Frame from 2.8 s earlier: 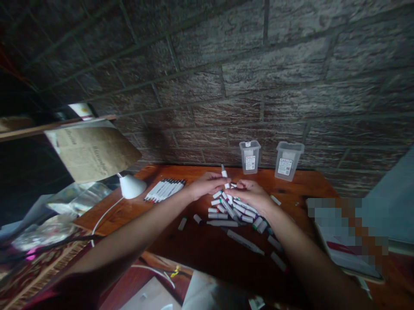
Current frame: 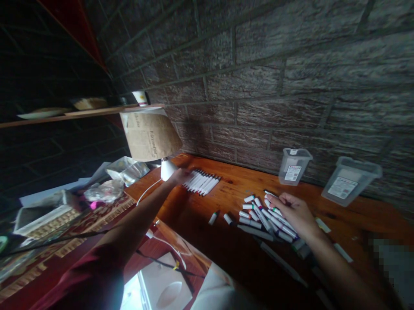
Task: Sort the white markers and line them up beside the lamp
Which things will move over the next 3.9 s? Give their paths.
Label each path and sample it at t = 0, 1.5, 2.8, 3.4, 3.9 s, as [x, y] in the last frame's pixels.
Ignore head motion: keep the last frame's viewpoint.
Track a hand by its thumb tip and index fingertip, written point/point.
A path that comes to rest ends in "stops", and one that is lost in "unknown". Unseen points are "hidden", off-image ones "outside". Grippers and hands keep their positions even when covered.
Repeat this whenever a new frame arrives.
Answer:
white marker: [256, 232] [272, 230] [216, 191] [218, 189] [219, 187]
white marker: hidden hidden hidden [279, 196] [261, 196]
white marker cap: [213, 219] [228, 223] [228, 223] [228, 223] hidden
left hand: [193, 175]/[193, 173] [225, 219]/[220, 221] [220, 188]/[217, 190] [233, 185]/[224, 193] [248, 241]/[247, 194]
right hand: [268, 194]/[285, 207] [257, 211]/[258, 213] [268, 199]/[262, 199] [263, 215]/[266, 218] [266, 205]/[268, 210]

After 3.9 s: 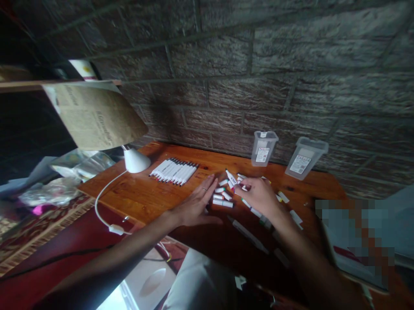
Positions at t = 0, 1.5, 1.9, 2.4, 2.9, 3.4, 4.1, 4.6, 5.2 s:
white marker: [232, 179] [225, 179] [198, 173] stops
white marker: hidden hidden hidden [253, 178] [253, 178] [253, 178] [258, 178] [244, 174] [231, 172]
right hand: [236, 187]/[238, 192] [240, 178]/[232, 172] [253, 173]/[248, 171] [262, 182]/[259, 183] [257, 191]/[258, 193] [267, 189]/[266, 191] [257, 180]/[256, 182] [250, 181]/[247, 175] [244, 177]/[243, 178]

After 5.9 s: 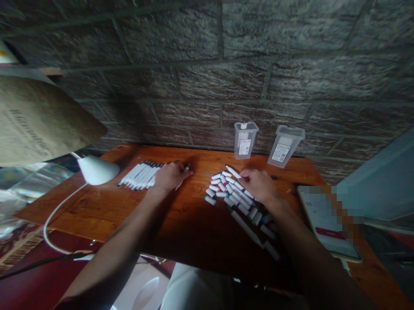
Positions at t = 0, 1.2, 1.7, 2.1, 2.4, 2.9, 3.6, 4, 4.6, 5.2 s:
white marker cap: hidden hidden hidden hidden hidden [210, 205] [210, 205] [176, 228] [158, 240] hidden
white marker cap: hidden hidden hidden hidden hidden [209, 197] [209, 197] [189, 208] [168, 228] hidden
left hand: [191, 172]/[183, 174] [181, 171]/[175, 173] [200, 169]/[190, 175] [207, 173]/[197, 179] [208, 174]/[198, 180] [211, 177]/[202, 184] [212, 182]/[205, 187] [212, 181]/[205, 187] unknown
right hand: [241, 179]/[239, 178] [248, 176]/[247, 177] [239, 180]/[238, 181] [238, 183]/[238, 183] [236, 185]/[237, 185] [235, 185]/[236, 186] [223, 192]/[224, 194] [217, 198]/[219, 199] [222, 189]/[223, 192] [231, 173]/[232, 180]

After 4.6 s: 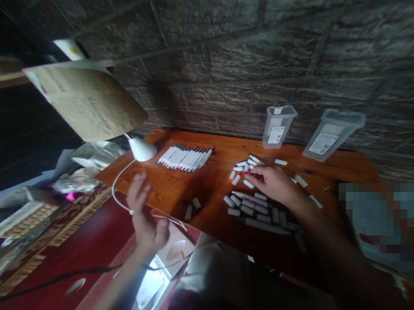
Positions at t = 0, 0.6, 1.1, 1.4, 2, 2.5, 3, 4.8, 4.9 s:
white marker: [267, 226] [267, 226] [267, 226] [267, 226] [278, 214] [291, 200] [266, 198] [209, 167] [207, 167]
right hand: [248, 177]/[249, 180] [259, 162]/[259, 168] [314, 255]/[298, 249] [296, 241]/[283, 236] [272, 227]/[265, 224] [296, 212]/[289, 198] [270, 208]/[268, 195] [215, 164]/[210, 167] [209, 163]/[205, 162]

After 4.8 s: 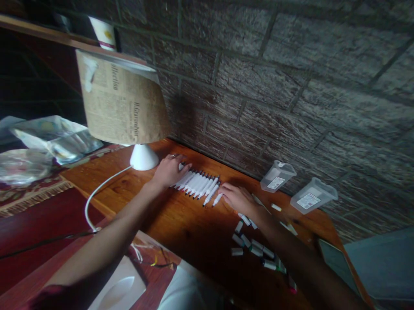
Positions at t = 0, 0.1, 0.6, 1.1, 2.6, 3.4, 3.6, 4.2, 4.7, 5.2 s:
white marker: [261, 204] [261, 204] [261, 204] [261, 204] [220, 187] hidden hidden hidden hidden hidden
left hand: [192, 165]/[189, 161] [183, 162]/[178, 157] [182, 168]/[180, 168] [184, 172]/[180, 165] [220, 202]/[225, 199] [183, 166]/[177, 161] [187, 172]/[180, 165] [193, 175]/[182, 164] stops
right hand: [225, 195]/[217, 196] [220, 193]/[213, 191] [208, 205]/[205, 194] [214, 204]/[212, 192] [273, 212]/[273, 206] [218, 196]/[213, 189] [207, 197]/[208, 187] [209, 202]/[208, 190] [210, 202]/[211, 193] [209, 204]/[207, 193]

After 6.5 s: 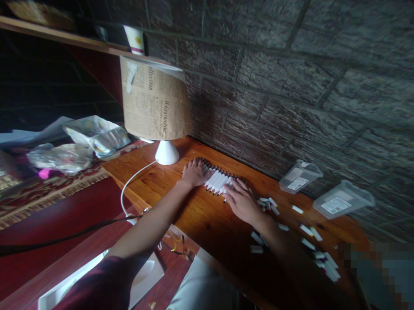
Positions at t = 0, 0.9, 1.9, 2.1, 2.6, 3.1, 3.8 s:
left hand: [213, 171]/[201, 160] [213, 170]/[201, 160] [213, 170]/[201, 160] [213, 170]/[201, 160] [213, 170]/[201, 160] [213, 169]/[199, 159] [265, 175]/[260, 171]

